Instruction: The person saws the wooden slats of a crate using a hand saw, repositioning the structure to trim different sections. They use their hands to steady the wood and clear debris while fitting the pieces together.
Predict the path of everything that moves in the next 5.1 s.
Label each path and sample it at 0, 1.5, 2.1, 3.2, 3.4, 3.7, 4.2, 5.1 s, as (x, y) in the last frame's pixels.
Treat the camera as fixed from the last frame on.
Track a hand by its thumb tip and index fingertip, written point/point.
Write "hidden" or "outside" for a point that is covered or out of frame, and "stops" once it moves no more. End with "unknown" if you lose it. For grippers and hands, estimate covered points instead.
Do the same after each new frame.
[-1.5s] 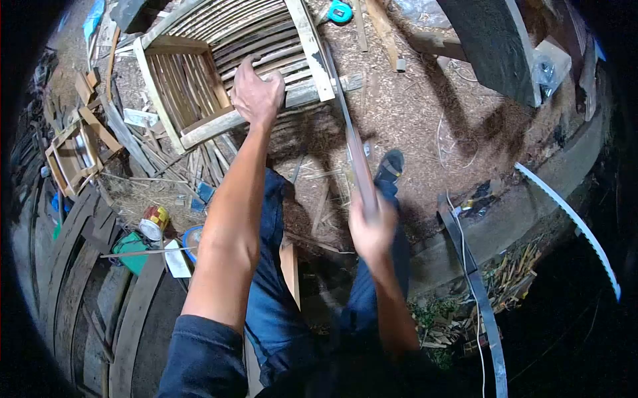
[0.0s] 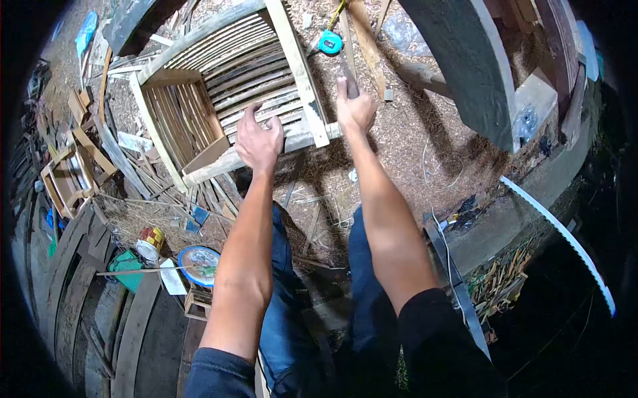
hand saw with brown wooden handle: (348, 55) (372, 118) (358, 124) (347, 175) (352, 186) (357, 206) (346, 152) (324, 258)
slatted wooden crate: (234, 92) (234, 104) (223, 125) (242, 110) (239, 105) (236, 104) (236, 111) (216, 109)
left hand: (268, 121)/(256, 107) (268, 118)/(261, 112) (272, 146)/(264, 134) (282, 120)/(274, 112) (286, 123)/(279, 112) (282, 119)/(271, 108) (287, 119)/(273, 107) (268, 137)/(259, 123)
right hand: (340, 80)/(352, 99) (369, 163)/(366, 169) (344, 158)/(351, 161) (349, 221)/(348, 220) (353, 226)/(351, 231) (360, 257)/(361, 248) (347, 201)/(348, 206) (330, 308)/(337, 304)

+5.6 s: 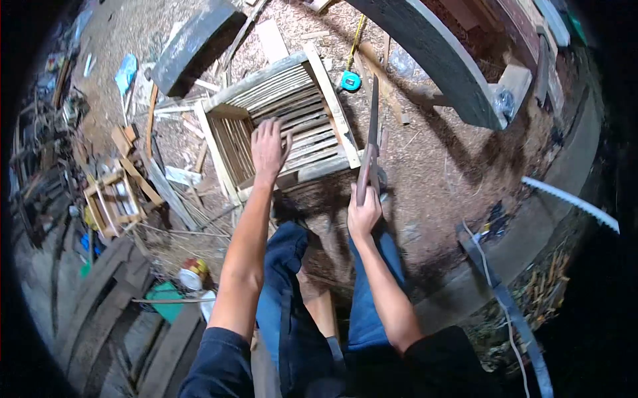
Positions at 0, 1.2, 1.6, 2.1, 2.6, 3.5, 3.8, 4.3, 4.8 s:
hand saw with brown wooden handle: (372, 144) (371, 117) (299, 78) (315, 95) (308, 106) (278, 56) (260, 61) (189, 133) (195, 150)
slatted wooden crate: (277, 127) (260, 153) (251, 180) (244, 171) (256, 166) (300, 140) (285, 139) (266, 133) (281, 127)
left hand: (290, 134)/(281, 120) (208, 150)/(203, 142) (230, 203)/(216, 197) (223, 191)/(214, 180) (206, 141)/(207, 123) (275, 188)/(253, 179) (266, 182)/(247, 174) (190, 124)/(190, 124) (200, 98)/(208, 107)
right hand: (353, 186)/(361, 190) (322, 148)/(338, 143) (293, 127)/(292, 122) (306, 138)/(320, 127) (301, 153)/(310, 142) (303, 86)/(299, 82) (275, 99)/(278, 91) (189, 166)/(202, 168) (191, 176)/(205, 182)

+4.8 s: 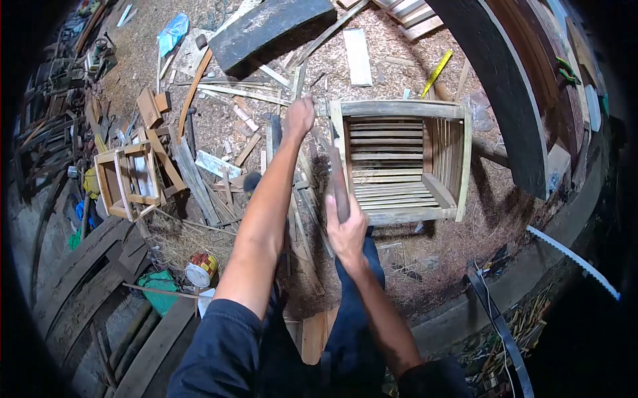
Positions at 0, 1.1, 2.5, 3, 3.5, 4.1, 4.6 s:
hand saw with brown wooden handle: (336, 164) (343, 131) (341, 169) (348, 173) (353, 131) (351, 145) (352, 201)
left hand: (309, 95)/(309, 107) (327, 113)/(331, 134) (319, 105)/(321, 120) (321, 106)/(325, 124) (330, 113)/(334, 132) (328, 116)/(333, 137) (325, 107)/(330, 128)
right hand: (329, 196)/(338, 204) (337, 172)/(338, 182) (333, 212)/(338, 214) (343, 214)/(346, 211) (339, 173)/(342, 175) (346, 185)/(347, 182) (348, 241)/(349, 245)

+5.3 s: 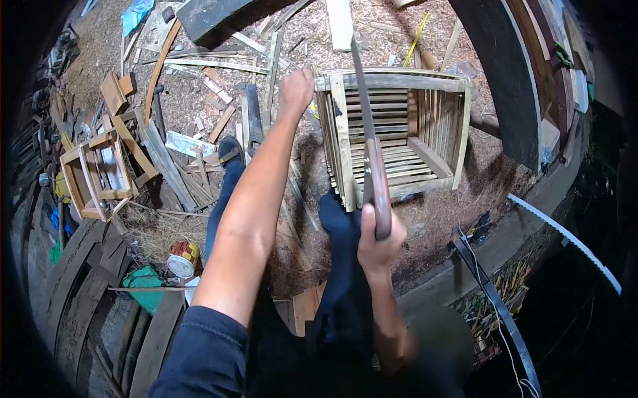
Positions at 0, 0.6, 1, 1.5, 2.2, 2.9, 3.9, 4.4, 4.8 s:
hand saw with brown wooden handle: (372, 144) (337, 120) (340, 106) (298, 134) (271, 146) (273, 160) (281, 177) (291, 176) (265, 149)
slatted wooden crate: (395, 137) (389, 126) (380, 126) (355, 119) (339, 121) (339, 122) (340, 129) stops
left hand: (308, 65)/(303, 82) (300, 58)/(299, 75) (284, 77)/(291, 99) (238, 108)/(246, 121) (223, 107)/(242, 114) (228, 108)/(243, 116) (234, 109)/(245, 120) (237, 111)/(246, 122) (239, 120)/(250, 131)
right hand: (369, 206)/(368, 217) (339, 173)/(339, 182) (336, 163)/(338, 176) (306, 184)/(315, 192) (287, 185)/(294, 191) (285, 200)/(288, 199) (295, 221)/(298, 216) (302, 217)/(304, 212) (279, 185)/(280, 180)

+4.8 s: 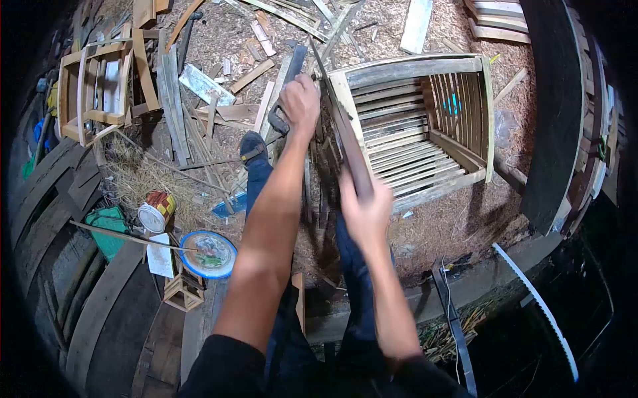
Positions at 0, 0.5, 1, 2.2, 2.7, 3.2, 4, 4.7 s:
hand saw with brown wooden handle: (341, 119) (331, 110) (328, 89) (351, 137) (341, 123) (350, 140) (329, 105) (371, 55)
left hand: (302, 73)/(305, 92) (298, 70)/(302, 86) (299, 82)/(304, 98) (299, 80)/(303, 95) (299, 72)/(300, 89) (299, 87)/(303, 102) (304, 95)/(314, 116) (271, 75)/(292, 90)
right hand: (345, 171)/(345, 164) (337, 170)/(338, 158) (346, 163)/(346, 168) (365, 195)/(363, 194) (350, 181)/(348, 183) (364, 195)/(364, 186) (338, 152)/(345, 161) (337, 108)/(360, 107)

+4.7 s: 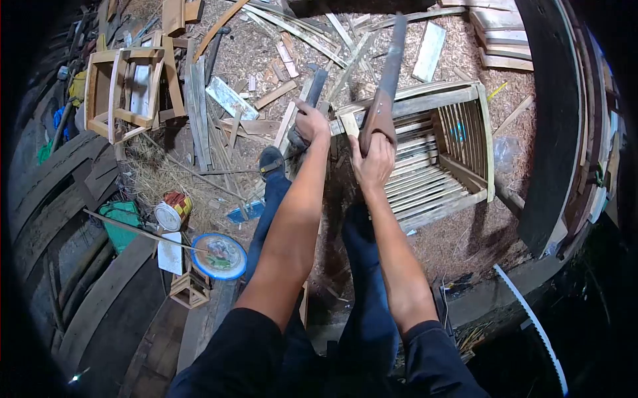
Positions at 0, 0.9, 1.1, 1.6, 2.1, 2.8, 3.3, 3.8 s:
hand saw with brown wooden handle: (384, 95) (386, 90) (387, 94) (454, 154) (480, 198) (517, 178) (511, 170) (507, 174)
slatted wooden crate: (419, 155) (411, 143) (423, 149) (447, 171) (445, 174) (466, 177) (459, 174) (453, 174)
left hand: (296, 102)/(313, 115) (322, 107)/(328, 125) (329, 108)/(325, 121) (372, 150)/(369, 142) (403, 195)/(398, 182) (488, 121)/(488, 111) (488, 93)/(477, 79) (486, 91)/(475, 85)
right hand: (352, 139)/(372, 139) (347, 133)/(367, 143) (348, 134)/(368, 141) (423, 203)/(434, 194) (446, 225)/(457, 225) (493, 204)/(503, 202) (490, 190)/(498, 193) (487, 193)/(495, 192)

